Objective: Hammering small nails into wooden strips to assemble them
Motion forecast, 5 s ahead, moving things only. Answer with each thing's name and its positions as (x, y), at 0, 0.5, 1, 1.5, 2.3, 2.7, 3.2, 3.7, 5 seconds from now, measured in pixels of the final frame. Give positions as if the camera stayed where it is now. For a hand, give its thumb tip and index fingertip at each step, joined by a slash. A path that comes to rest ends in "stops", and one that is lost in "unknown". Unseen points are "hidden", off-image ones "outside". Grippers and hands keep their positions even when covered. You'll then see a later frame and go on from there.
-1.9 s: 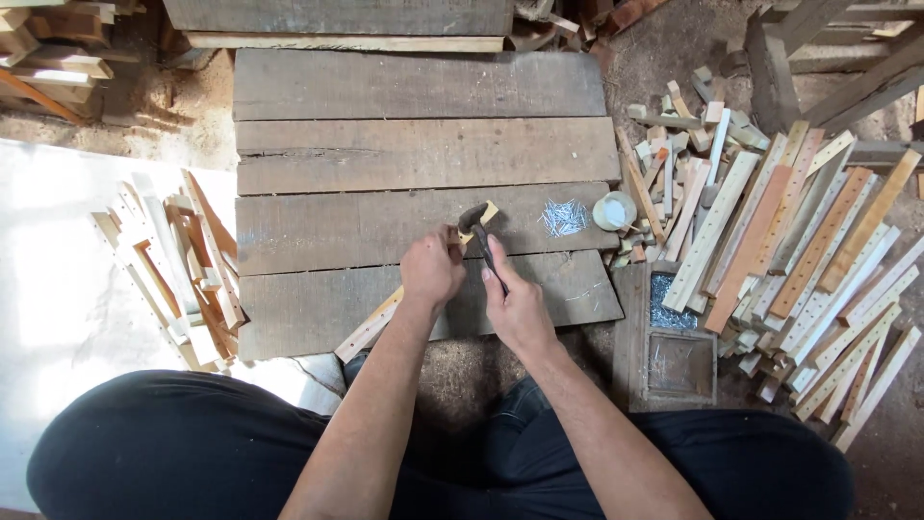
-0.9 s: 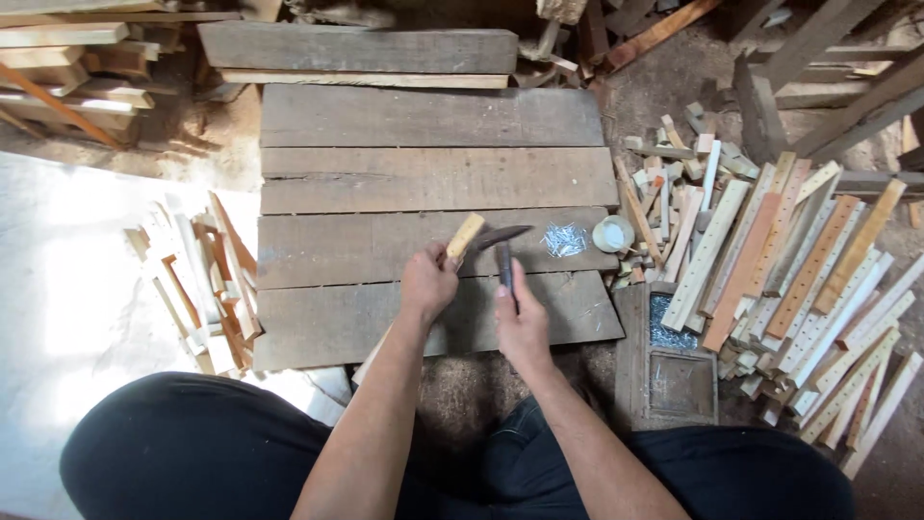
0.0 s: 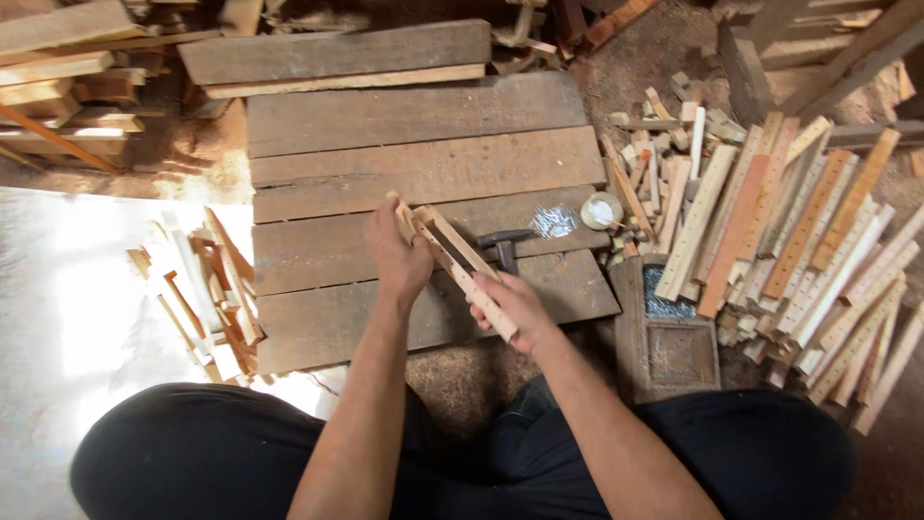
wooden strip assembly with drilled holes: (455, 267) (438, 285) (496, 304) (460, 285) (406, 279) (402, 275) (405, 274) (403, 274) (411, 268)
left hand: (415, 237)/(398, 199) (474, 285)/(474, 265) (532, 301)/(527, 283) (496, 275)/(489, 263) (438, 264)/(428, 250) (436, 257)/(427, 241) (437, 256)/(428, 241) (441, 255)/(429, 240) (446, 244)/(445, 234)
right hand: (477, 277)/(472, 279) (557, 271)/(559, 276) (592, 311)/(592, 308) (581, 282)/(586, 277) (582, 284)/(590, 281) (606, 285)/(607, 288) (594, 288)/(602, 274) (568, 307)/(581, 282) (469, 244)/(465, 235)

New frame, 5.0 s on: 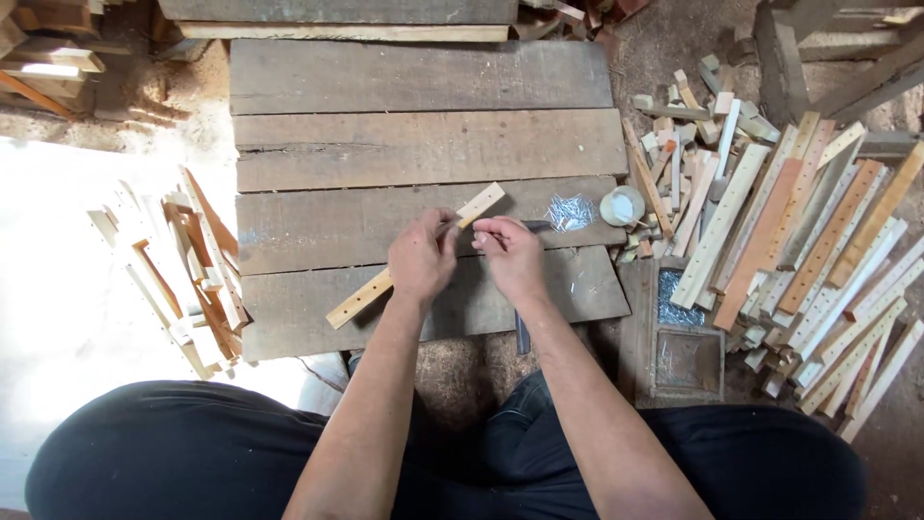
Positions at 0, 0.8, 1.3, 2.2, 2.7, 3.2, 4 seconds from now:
hammer: (520, 274) (519, 267) (537, 266) (506, 242) (499, 238) (491, 236) (517, 246)
right hand: (481, 234)/(477, 223) (497, 272)/(521, 262) (530, 272)/(526, 281) (510, 263)/(516, 225) (506, 268)/(509, 231) (502, 268)/(502, 227) (516, 277)/(529, 244)

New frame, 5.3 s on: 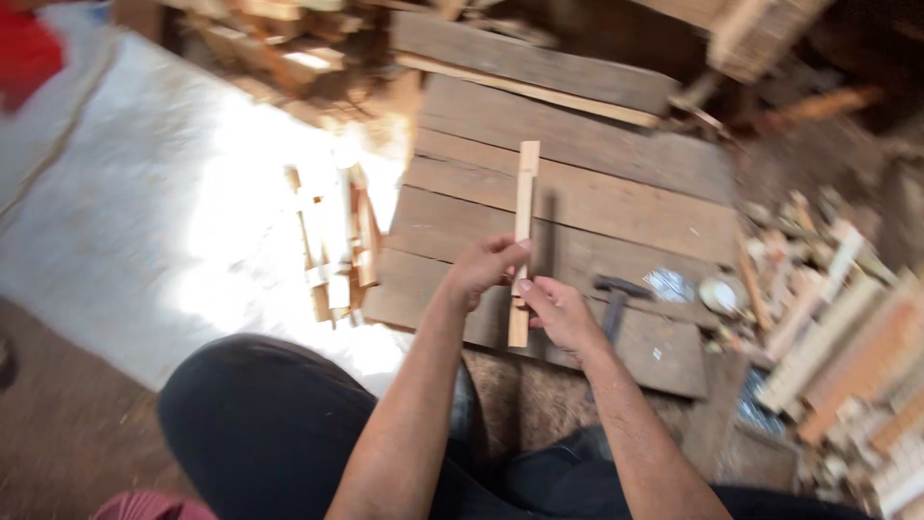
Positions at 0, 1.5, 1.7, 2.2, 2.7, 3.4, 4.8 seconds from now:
short plain wooden strip assembly: hidden hidden hidden hidden (828, 290) outside (541, 291)
left hand: (536, 246)/(529, 246) (423, 196)/(419, 189) (548, 222)/(545, 211) (775, 277)/(764, 261) (860, 302)/(842, 287) (869, 281)/(858, 274) (603, 278)/(605, 265)
right hand: (518, 284)/(518, 283) (449, 235)/(450, 221) (558, 235)/(560, 222) (773, 281)/(770, 276) (808, 291)/(827, 310) outside/(911, 277) (650, 291)/(653, 288)

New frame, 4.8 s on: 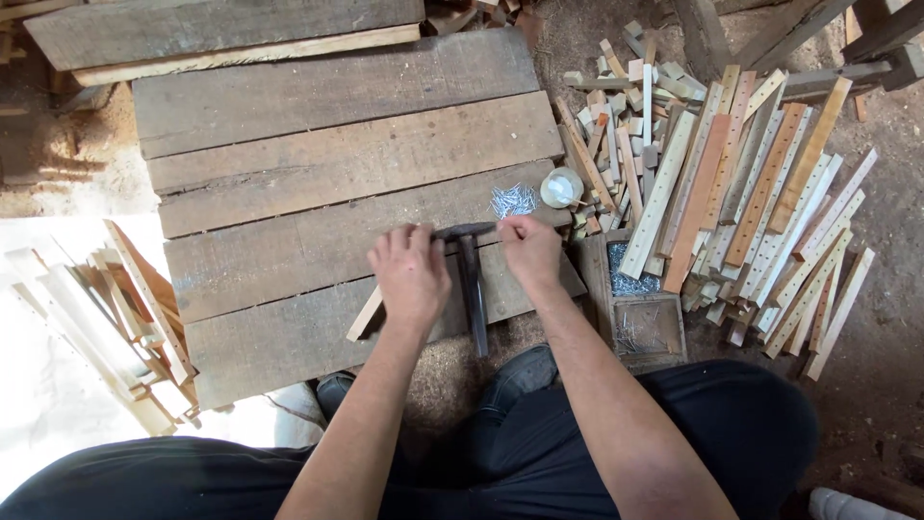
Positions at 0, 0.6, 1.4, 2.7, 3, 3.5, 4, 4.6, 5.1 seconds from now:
hammer: (472, 280) (472, 280) (472, 280) (451, 249) (451, 251) (447, 249) (466, 238) (441, 252) (441, 246)
left hand: (435, 247)/(432, 233) (494, 242)/(492, 228) (400, 238)/(404, 243) (414, 237)/(416, 233) (413, 239)/(415, 232) (413, 243)/(414, 236) (413, 250)/(414, 243) stops
right hand: (492, 231)/(494, 224) (514, 208)/(512, 203) (451, 248)/(453, 240) (451, 276)/(450, 268) (451, 276)/(451, 277) (445, 280)/(446, 282) (456, 267)/(451, 269) (439, 277)/(454, 291) (437, 271)/(451, 288)

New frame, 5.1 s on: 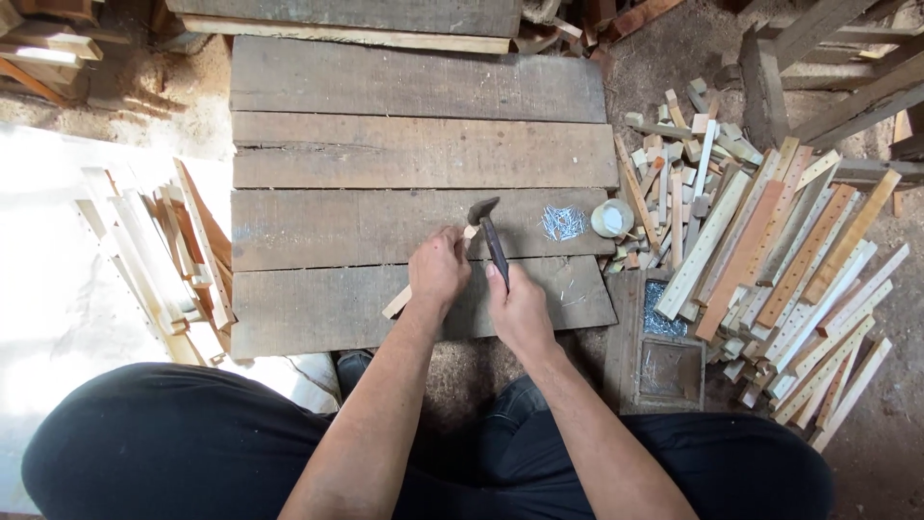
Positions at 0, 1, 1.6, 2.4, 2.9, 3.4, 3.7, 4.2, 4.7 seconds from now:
hammer: (494, 246) (508, 245) (509, 269) stops
left hand: (466, 245)/(464, 239) (462, 243)/(462, 240) (508, 256)/(508, 246) (546, 293)/(548, 283) (611, 312)/(620, 301) (695, 308)/(690, 289) (714, 292)/(705, 273) (696, 296)/(693, 289) (669, 286)/(672, 283)
right hand: (490, 268)/(497, 287) (503, 266)/(493, 282) (598, 302)/(596, 297) (561, 304)/(566, 293) (624, 295)/(635, 282) (692, 314)/(696, 292) (693, 312)/(702, 301) (642, 333)/(642, 335) (649, 321)/(654, 330)

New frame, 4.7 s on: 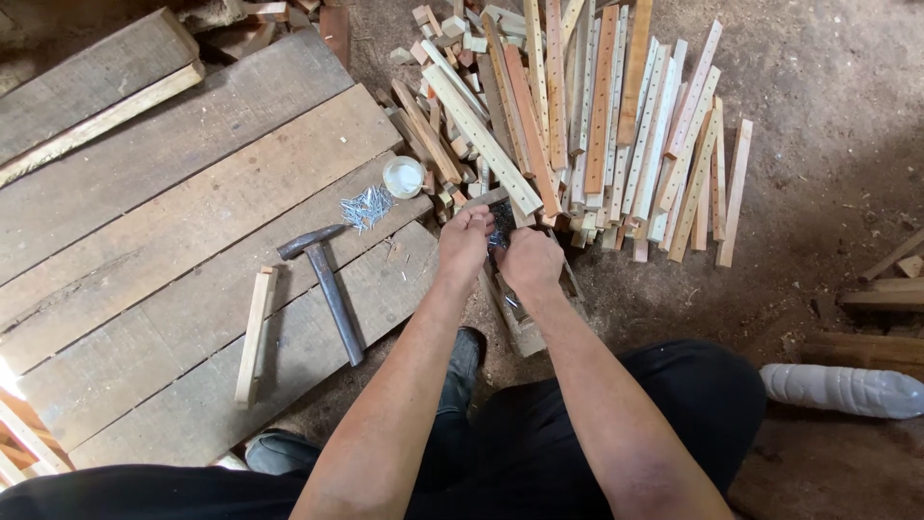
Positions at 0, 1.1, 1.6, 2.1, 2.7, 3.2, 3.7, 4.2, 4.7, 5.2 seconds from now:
handful of small nails: hidden (493, 231) (478, 237) (469, 239) (462, 244) (394, 277) stops
left hand: (476, 217)/(486, 208) (489, 211)/(506, 221) (474, 220)/(487, 217) (461, 218)/(481, 219) (455, 218)/(474, 221) (387, 257)/(400, 253) (388, 261)/(395, 251) (382, 258)/(389, 248) (392, 259)/(397, 256) (386, 258)/(388, 246)
right hand: (493, 252)/(508, 255) (499, 243)/(494, 240) (506, 251)/(508, 250) (509, 244)/(509, 253) (464, 250)/(459, 243) (397, 279)/(389, 266) (396, 276)/(395, 274) (388, 286)/(384, 268) (394, 275)/(396, 278) (394, 269)/(388, 267)

